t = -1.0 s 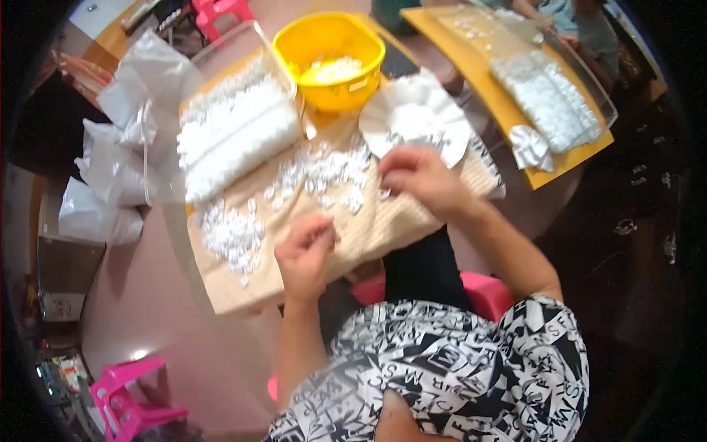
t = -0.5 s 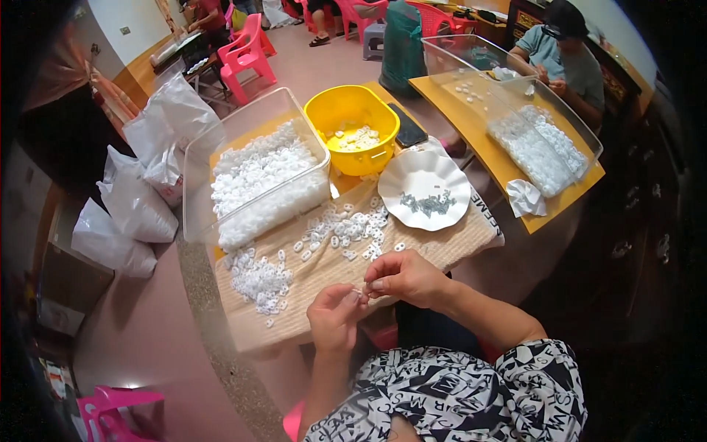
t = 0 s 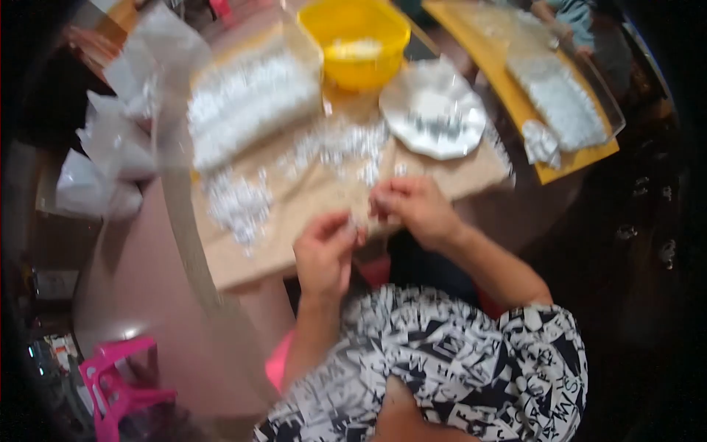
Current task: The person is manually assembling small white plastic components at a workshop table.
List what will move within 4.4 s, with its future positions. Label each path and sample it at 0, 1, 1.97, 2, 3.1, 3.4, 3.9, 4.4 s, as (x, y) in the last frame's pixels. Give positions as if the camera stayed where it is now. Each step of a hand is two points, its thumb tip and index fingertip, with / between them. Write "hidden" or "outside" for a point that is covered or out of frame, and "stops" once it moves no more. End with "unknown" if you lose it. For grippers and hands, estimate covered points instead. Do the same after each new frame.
small white plastic piece with two holes: (355, 222) (358, 221) (357, 221) (357, 220) (360, 226) (355, 222) (325, 212) (305, 209)
left hand: (349, 228)/(343, 211) (354, 228)/(349, 219) (357, 226)/(354, 222) (356, 226)/(352, 221) (359, 230)/(354, 227) (355, 226)/(350, 223) (324, 216)/(319, 207) (302, 212)/(297, 205)
right hand: (374, 199)/(370, 205) (369, 211)/(367, 218) (364, 219)/(365, 224) (363, 217)/(364, 222) (368, 224)/(371, 226) (365, 223)/(365, 225) (382, 184)/(375, 174) (318, 165)/(313, 164)

